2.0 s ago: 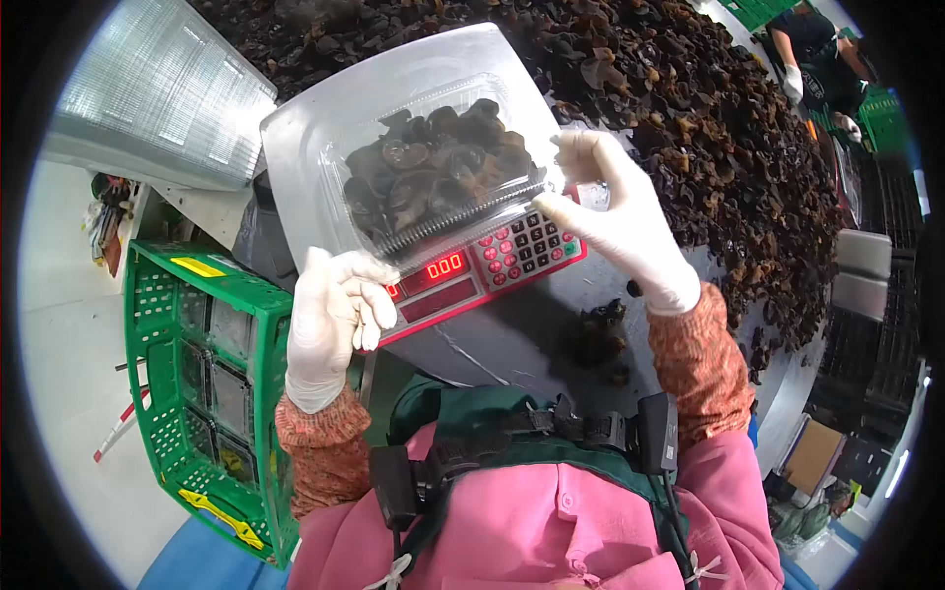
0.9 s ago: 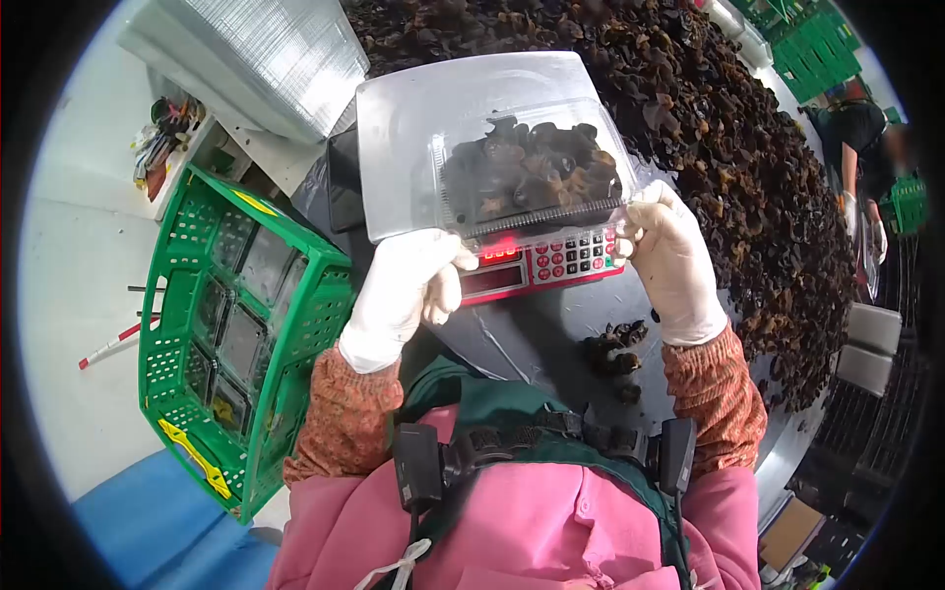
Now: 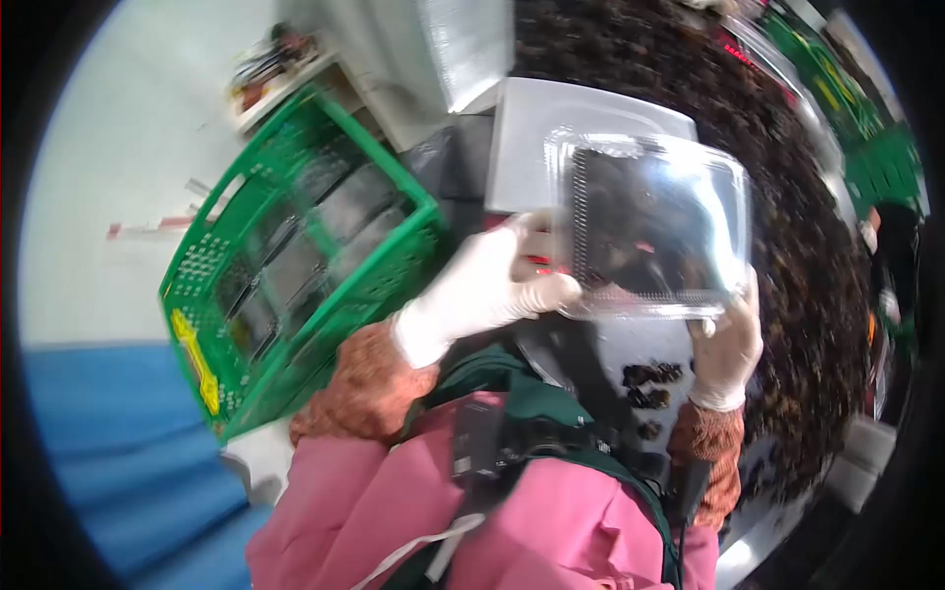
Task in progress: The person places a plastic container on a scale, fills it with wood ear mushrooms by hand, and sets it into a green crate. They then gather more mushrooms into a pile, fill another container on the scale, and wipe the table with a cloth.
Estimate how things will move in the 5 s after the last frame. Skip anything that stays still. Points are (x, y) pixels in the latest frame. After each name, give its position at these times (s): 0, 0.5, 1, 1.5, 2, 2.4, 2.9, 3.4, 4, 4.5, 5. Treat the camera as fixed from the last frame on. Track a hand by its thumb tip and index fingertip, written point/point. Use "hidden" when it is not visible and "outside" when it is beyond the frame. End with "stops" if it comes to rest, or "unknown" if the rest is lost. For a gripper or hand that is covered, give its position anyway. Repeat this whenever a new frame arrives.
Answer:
clear plastic clamshell container: (650, 226) (299, 187) (244, 369) (259, 366) (255, 371) (243, 364) (265, 360) (268, 360) hidden hidden hidden
left hand: (581, 284)/(569, 226) (264, 222)/(278, 211) (225, 370)/(225, 373) (262, 356)/(242, 376) (255, 353)/(232, 357) (223, 325)/(225, 347) (264, 381)/(249, 389) (258, 387)/(254, 379) (270, 389)/(270, 385) (269, 313)/(252, 323) outside
right hand: (735, 285)/(729, 273) (612, 280)/(602, 262) (641, 281)/(627, 274) (653, 302)/(639, 295) (674, 320)/(661, 311) (673, 321)/(659, 311) (669, 323)/(656, 314) (678, 325)/(665, 312) (690, 334)/(678, 320) (696, 342)/(684, 334) (729, 427)/(721, 413)

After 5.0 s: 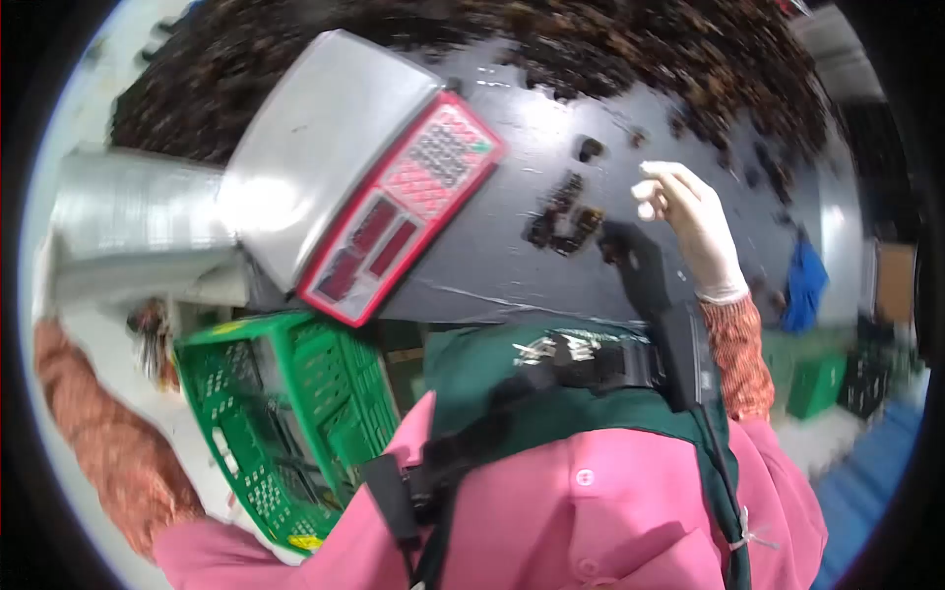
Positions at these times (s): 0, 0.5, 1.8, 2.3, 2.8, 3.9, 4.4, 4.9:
small handful of wood ear mushrooms: (564, 221) (564, 221) (564, 221) (572, 214) (577, 220) (552, 245) (533, 263) (545, 253)
left hand: (56, 223)/(46, 222) (71, 246)/(65, 242) (568, 254)/(553, 200) (571, 236)/(554, 177) (573, 234)/(580, 211) (534, 214)/(559, 209) (525, 227)/(551, 234) (526, 215)/(558, 215)
right hand: (664, 176)/(643, 172) (687, 213)/(672, 204) (586, 156)/(582, 142) (606, 220)/(604, 191) (606, 231)/(607, 208) (601, 227)/(581, 205) (580, 218)/(583, 164) (574, 241)/(567, 203)

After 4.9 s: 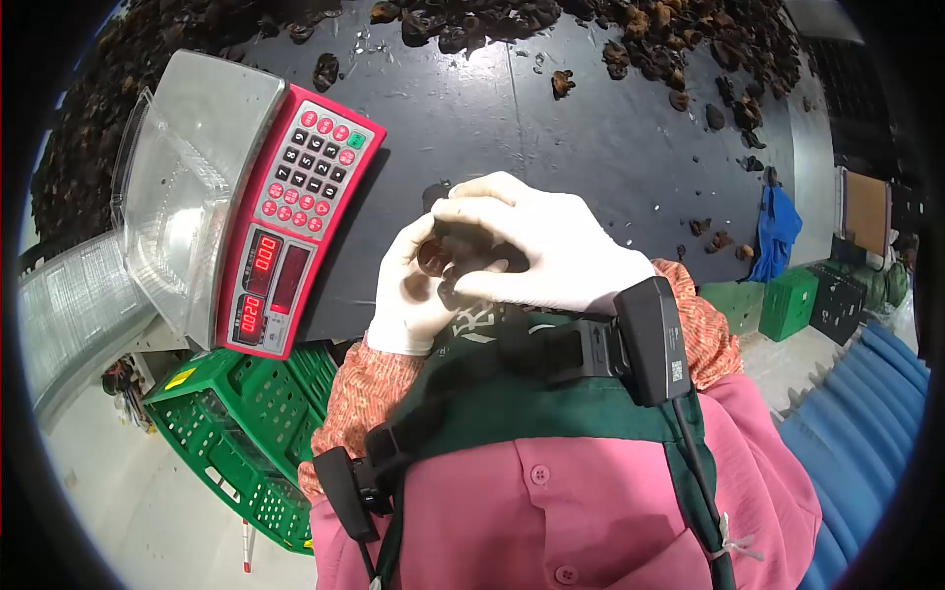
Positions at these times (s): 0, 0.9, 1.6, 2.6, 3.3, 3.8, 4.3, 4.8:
small handful of wood ear mushrooms: (455, 254) (455, 255) (93, 300) (171, 235) stops
left hand: (422, 215)/(463, 206) (416, 214)/(459, 203) (60, 290)/(64, 240) (444, 176)/(452, 167) (441, 181)/(452, 171) (441, 177)/(452, 167) (444, 175)/(454, 163) (439, 177)/(451, 158)
right hand: (477, 255)/(462, 205) (500, 266)/(486, 228) (589, 158)/(582, 133) (638, 170)/(675, 145) (607, 190)/(643, 146) (719, 303)/(740, 299) outside (497, 85)/(491, 58)

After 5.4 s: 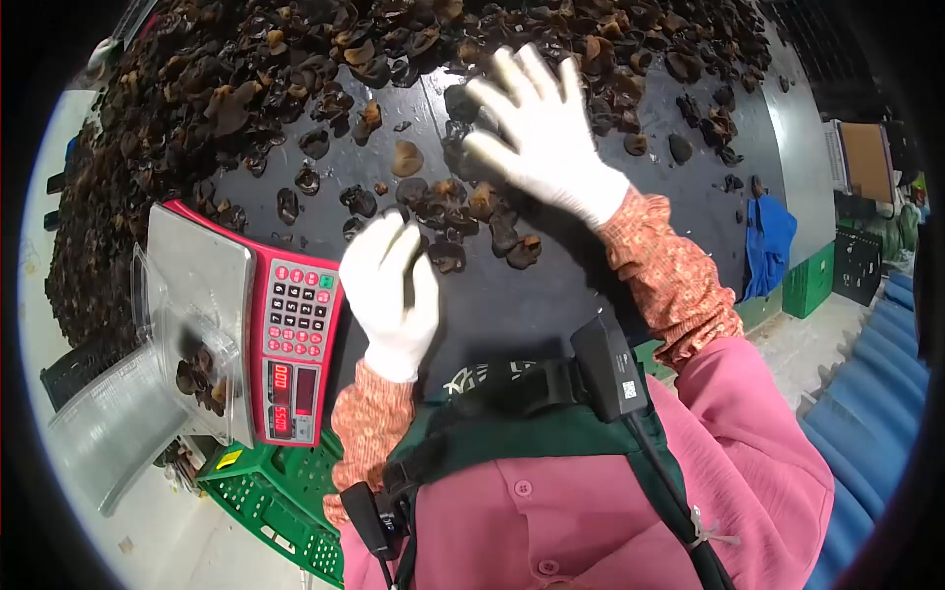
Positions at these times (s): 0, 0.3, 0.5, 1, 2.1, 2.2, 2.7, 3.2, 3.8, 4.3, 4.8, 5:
left hand: (422, 257)/(409, 224) (483, 328)/(483, 288) (441, 345)/(450, 324) (386, 339)/(385, 313) (382, 355)/(366, 301) (380, 356)/(362, 301) (387, 351)/(364, 302) (389, 343)/(370, 301) (389, 345)/(366, 301) (388, 342)/(362, 300) (393, 339)/(364, 300) (396, 339)/(365, 300)
right hand: (482, 143)/(485, 90) (547, 296)/(529, 266) (609, 270)/(600, 246) (555, 307)/(553, 275) (421, 244)/(426, 195) (413, 282)/(410, 237) (506, 296)/(483, 268) (608, 234)/(630, 190) (586, 281)/(582, 256) (559, 199)/(547, 177) (503, 276)/(499, 252) (476, 248)/(464, 226)

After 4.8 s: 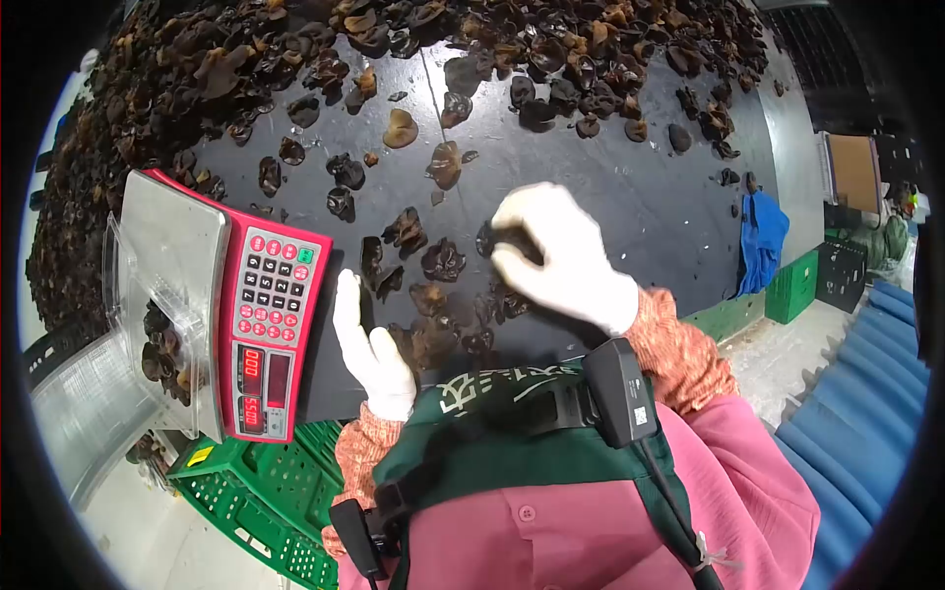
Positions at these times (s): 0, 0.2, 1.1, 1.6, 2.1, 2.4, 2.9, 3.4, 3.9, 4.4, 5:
large handful of wood ear mushrooms: (447, 302) (447, 302) (447, 302) (447, 302) (447, 302) (423, 327) (418, 303) (140, 390) (166, 376) stops
light brown mushroom piece: hidden hidden hidden hidden hidden hidden hidden hidden (320, 397) (336, 432) (317, 433)
dark glossy mushroom piece: hidden hidden hidden hidden hidden hidden hidden hidden (397, 339) (397, 339) (361, 368)
left hand: (376, 322)/(346, 278) (380, 322)/(347, 278) (379, 321)/(348, 278) (368, 321)/(352, 276) (399, 364)/(341, 315) (438, 352)/(348, 288) (424, 309)/(377, 258) (173, 380)/(104, 363) (164, 431)/(146, 424) (364, 421)/(336, 403) (333, 416)/(311, 379)
right hand: (501, 253)/(498, 227) (473, 221)/(461, 195) (488, 231)/(456, 210) (662, 374)/(660, 364) (521, 361)/(515, 276) (454, 337)/(404, 234) (423, 298)/(385, 265) (158, 377)/(118, 355) (320, 211)/(305, 194) (447, 320)/(427, 300) (374, 365)/(360, 354)

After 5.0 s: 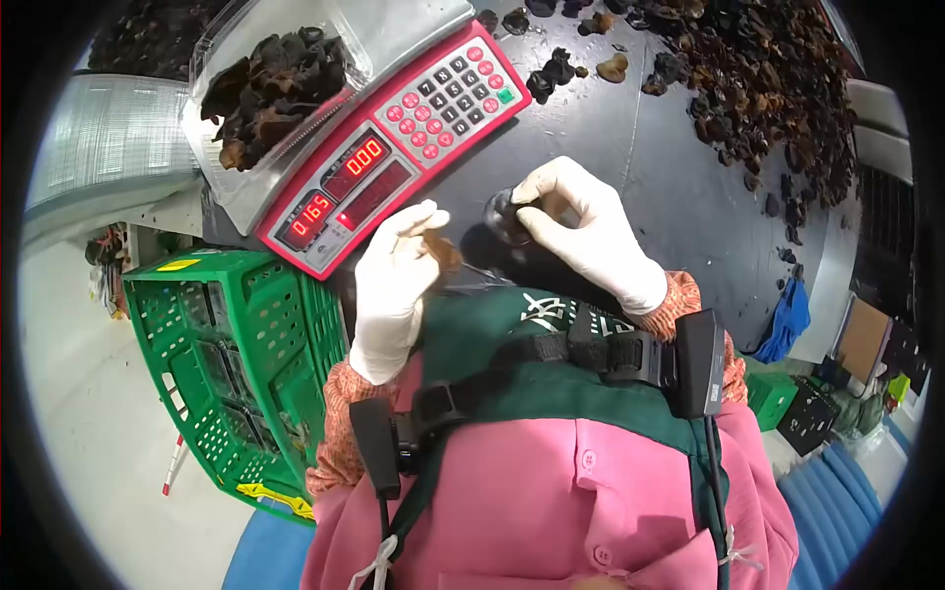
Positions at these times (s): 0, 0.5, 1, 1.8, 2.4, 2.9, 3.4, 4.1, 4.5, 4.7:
light brown mushroom piece: (442, 251) (201, 154) hidden hidden hidden hidden hidden hidden hidden hidden
dark glossy mushroom piece: (509, 217) (214, 180) hidden hidden hidden hidden hidden hidden hidden hidden
small black mushroom clump: (551, 75) (551, 75) (551, 75) (551, 75) (549, 68) (308, 24) hidden hidden hidden hidden
left hand: (436, 255)/(430, 208) (228, 194)/(193, 142) (181, 157)/(168, 130) (209, 165)/(211, 156) (235, 186)/(230, 166) (222, 205)/(218, 181) (213, 249)/(221, 223) (231, 239)/(255, 224) (217, 254)/(243, 235) (242, 248)/(274, 229)
right hand: (526, 221)/(521, 203) (512, 182)/(479, 120) (614, 173)/(607, 137) (597, 169)/(586, 145) (549, 89)/(553, 62) (325, 35)/(299, 8) outside (236, 76)/(242, 60) outside outside

